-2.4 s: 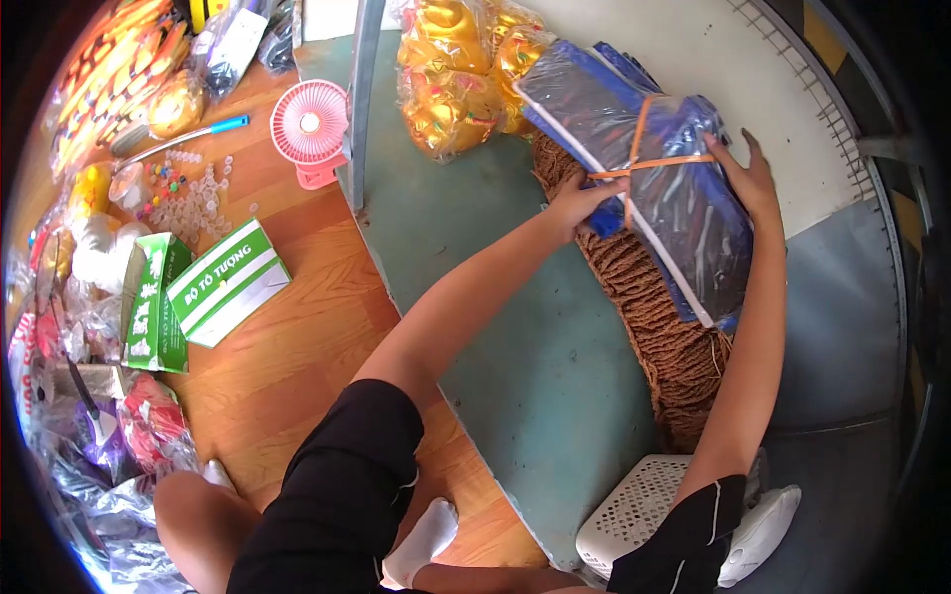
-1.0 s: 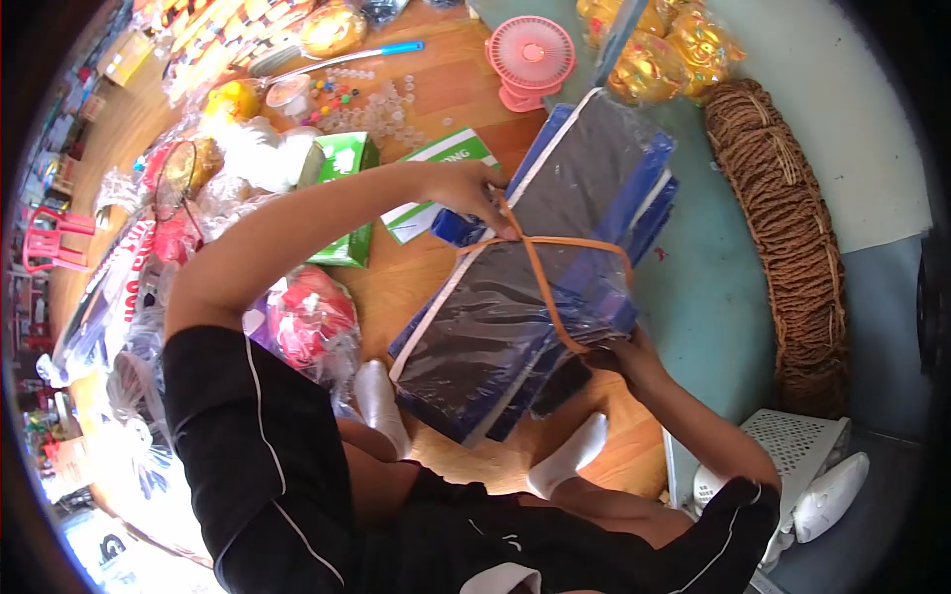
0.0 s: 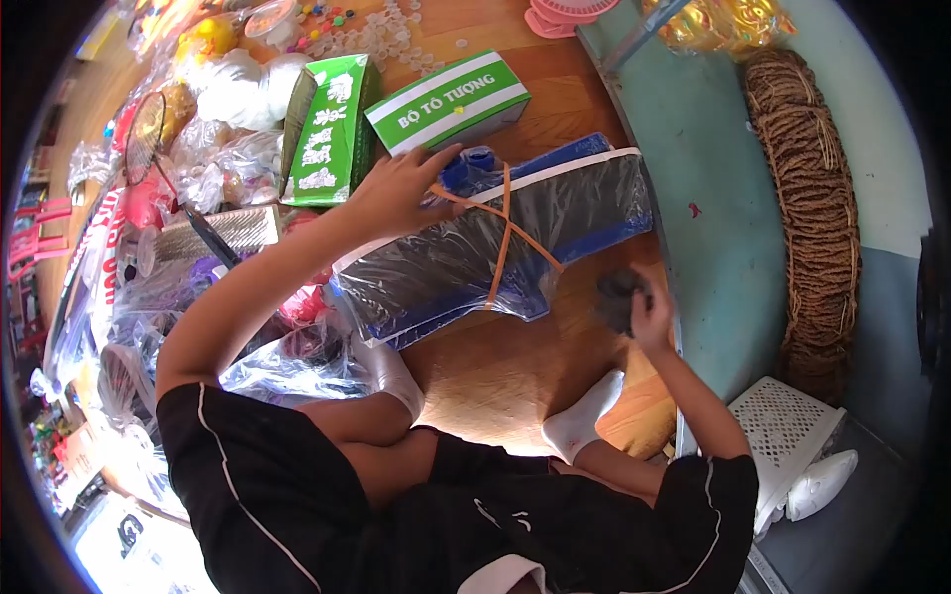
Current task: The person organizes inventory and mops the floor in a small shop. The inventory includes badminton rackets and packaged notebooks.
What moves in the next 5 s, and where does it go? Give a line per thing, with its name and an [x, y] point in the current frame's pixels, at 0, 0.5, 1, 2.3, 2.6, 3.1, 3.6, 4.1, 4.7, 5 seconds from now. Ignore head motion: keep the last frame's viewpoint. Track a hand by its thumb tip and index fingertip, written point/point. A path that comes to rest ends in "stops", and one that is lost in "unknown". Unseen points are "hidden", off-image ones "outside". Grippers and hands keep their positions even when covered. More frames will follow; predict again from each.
plastic-wrapped blue and black bundle with orange strap: [498, 238] [505, 237] [508, 237] [494, 234] [494, 234] [494, 234] [491, 240] [499, 245] [526, 247] [524, 249]
dark gray cleaning cloth: [620, 300] [643, 256] [648, 278] [473, 210] [531, 202] [537, 191] [419, 273] [586, 334] [586, 265] [626, 266]
left hand: [461, 204]/[462, 147] [498, 196]/[456, 177] [508, 180]/[468, 171] [479, 281]/[479, 201] [487, 281]/[478, 197] [487, 280]/[478, 193] [413, 255]/[421, 196] [450, 234]/[452, 176] [550, 249]/[566, 201] [548, 248]/[565, 201]
right hand: [637, 293]/[632, 268] [663, 247]/[661, 240] [660, 270]/[657, 261] [468, 229]/[459, 197] [538, 203]/[529, 167] [534, 203]/[525, 180] [428, 310]/[409, 287] [597, 317]/[592, 304] [580, 277]/[595, 245] [631, 263]/[644, 248]

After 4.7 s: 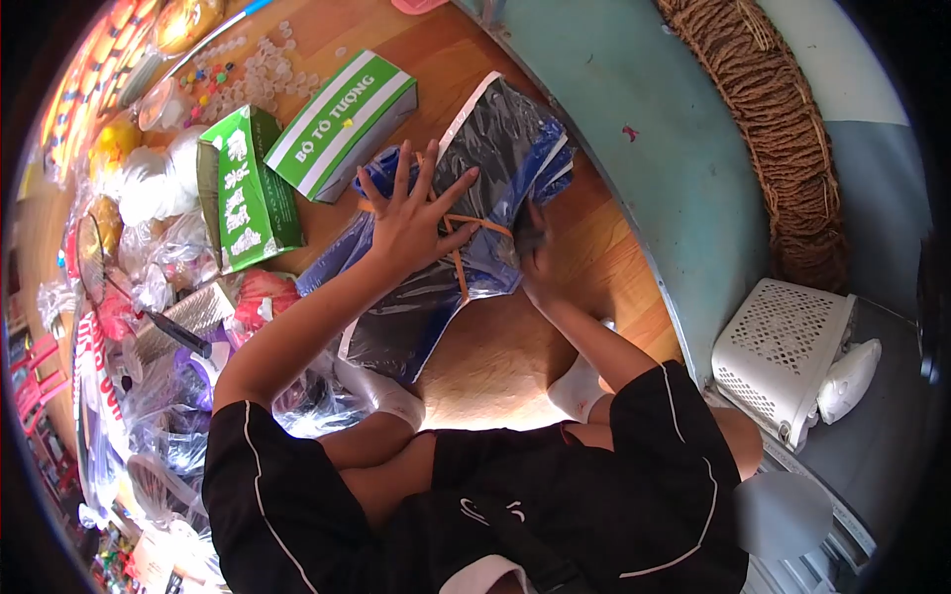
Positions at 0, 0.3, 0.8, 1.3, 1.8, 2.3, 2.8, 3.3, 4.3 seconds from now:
plastic-wrapped blue and black bundle with orange strap: [446, 241] [444, 243] [431, 252] [371, 254] [323, 272] [323, 272] [323, 272] [323, 272] [398, 255]
dark gray cleaning cloth: [526, 230] [572, 215] [519, 269] [526, 132] [423, 139] [285, 257] [318, 244] [290, 273] [522, 284]
left hand: [477, 230]/[476, 176] [475, 229]/[476, 176] [477, 229]/[477, 176] [477, 290]/[486, 246] [479, 292]/[486, 247] [482, 294]/[486, 243] [482, 299]/[484, 249] [465, 296]/[462, 239] [378, 156]/[388, 161]
right hand: [525, 244]/[530, 206] [576, 211]/[587, 190] [509, 259]/[498, 247] [541, 114]/[530, 92] [429, 144]/[420, 148] [305, 266]/[282, 264] [339, 265]/[296, 255] [289, 305]/[289, 272] [511, 255]/[510, 279]

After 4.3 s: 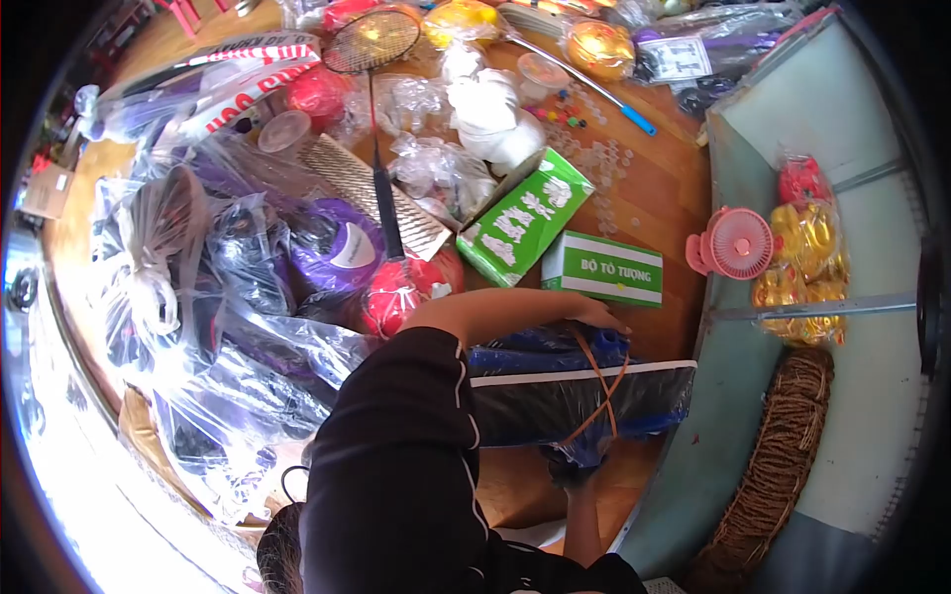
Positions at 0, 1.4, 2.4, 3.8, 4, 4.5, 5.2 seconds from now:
plastic-wrapped blue and black bundle with orange strap: [572, 386] [590, 401] [592, 392] [558, 379] stops
dark gray cleaning cloth: [572, 460] [681, 557] [672, 386] [600, 353] stops
left hand: [630, 335]/[610, 330] [622, 397]/[647, 365] [611, 400]/[632, 360] [169, 430]/[195, 384] unknown
right hand: [580, 439]/[557, 448] [707, 543]/[694, 546] [697, 374]/[689, 366] [762, 565]/[756, 543] [856, 530]/[844, 521] unknown

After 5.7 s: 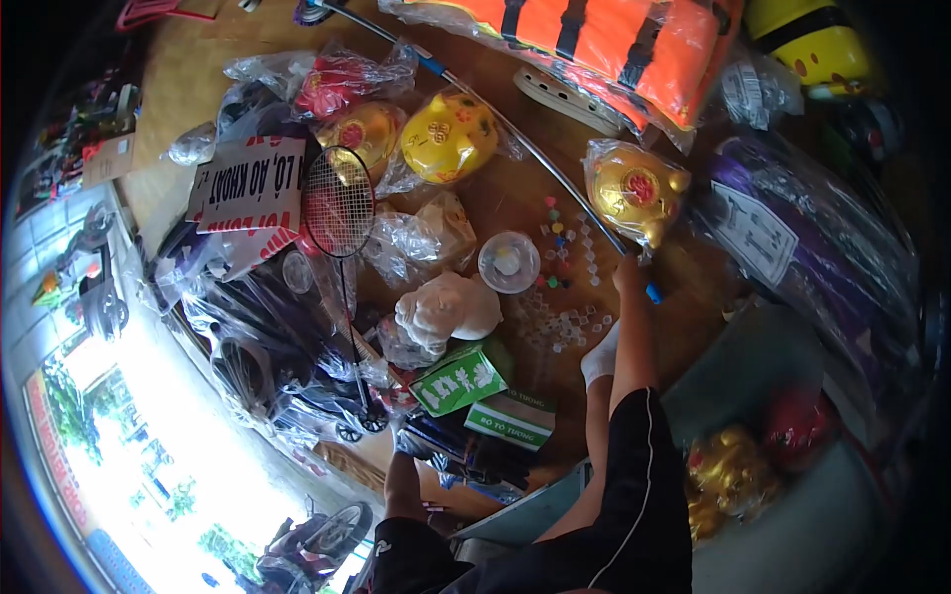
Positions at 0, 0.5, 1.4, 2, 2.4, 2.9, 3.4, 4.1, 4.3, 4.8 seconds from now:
spin mop with steel and blue handle and purple head: [473, 99] [463, 91] [173, 222] [124, 483] [134, 556] outside outside outside outside outside
left hand: [401, 455]/[401, 447] [428, 423]/[432, 406] [337, 527]/[342, 523] [276, 515]/[283, 509] [263, 499]/[270, 493] [255, 525]/[286, 536] outside outside outside outside
right hand: [619, 255]/[627, 256] [616, 250]/[629, 243] [365, 449]/[391, 434] outside outside outside outside outside outside outside

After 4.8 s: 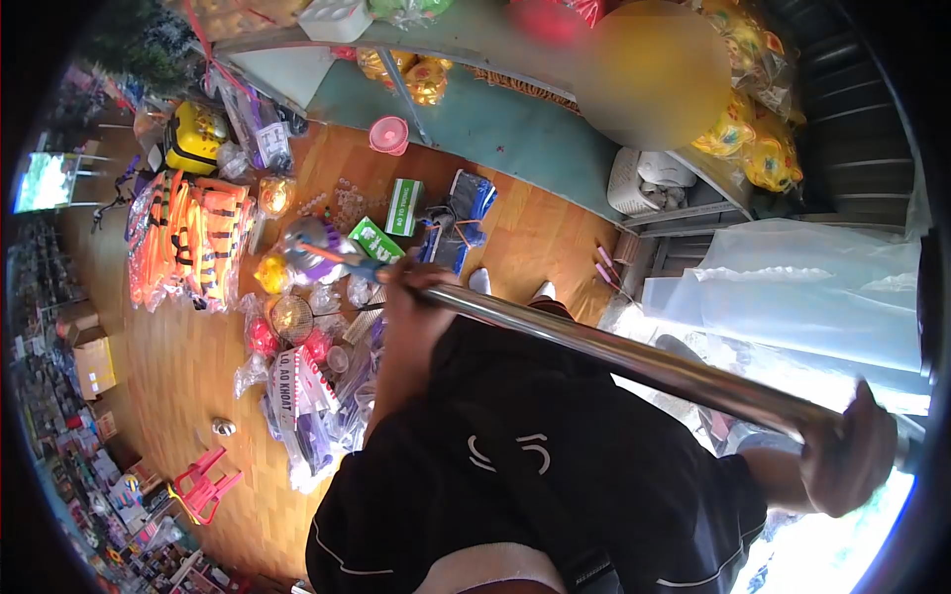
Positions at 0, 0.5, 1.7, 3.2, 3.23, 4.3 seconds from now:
spin mop with steel and blue handle and purple head: [409, 284] [628, 273] [571, 206] [558, 174] [560, 175] [632, 265]
left hand: [409, 253]/[403, 275] [651, 281]/[638, 291] [573, 208]/[572, 211] [597, 232]/[575, 222] [600, 237]/[577, 227] [643, 293]/[632, 281]
right hand: [807, 426]/[863, 385] [827, 548]/[825, 559] [704, 351]/[723, 346] [643, 350]/[654, 335] [643, 357]/[655, 341] [656, 476]/[675, 455]

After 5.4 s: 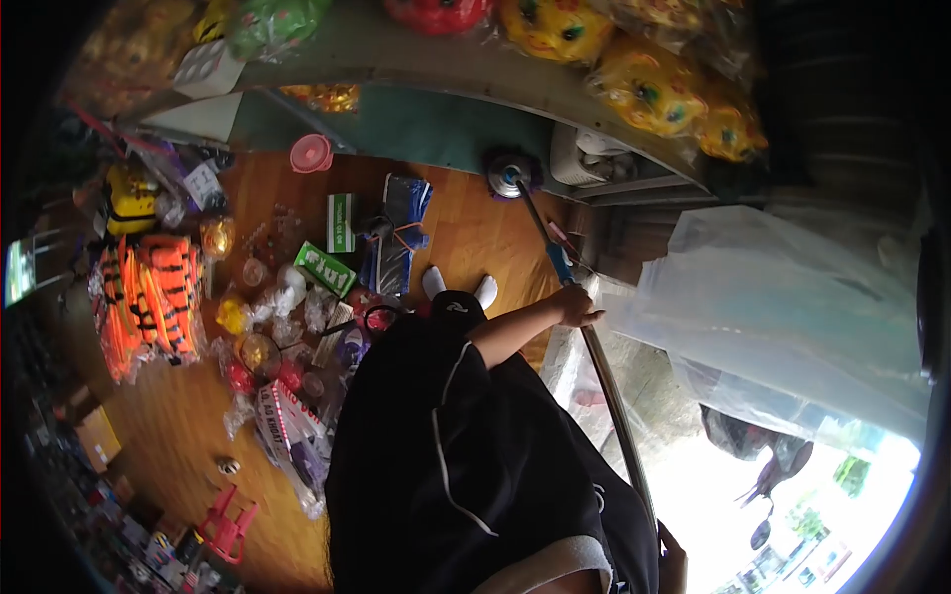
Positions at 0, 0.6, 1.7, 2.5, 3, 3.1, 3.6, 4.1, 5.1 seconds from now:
spin mop with steel and blue handle and purple head: [569, 294] [490, 240] [622, 401] [672, 344] [640, 280] [644, 272] [591, 301] stops
left hand: [600, 316]/[577, 319] [524, 246]/[512, 261] [631, 399]/[602, 404] [663, 346]/[655, 337] [689, 316]/[686, 299] [693, 306]/[691, 285] [622, 400]/[629, 386] [615, 474]/[616, 462] [661, 534]/[670, 529]
right hand: [642, 547]/[656, 523] [660, 493]/[680, 447] outside/[743, 576] [809, 423]/[817, 419] [739, 436]/[751, 429] [698, 445]/[708, 436] [595, 458]/[600, 451] [539, 459]/[538, 452] [536, 449]/[535, 445]

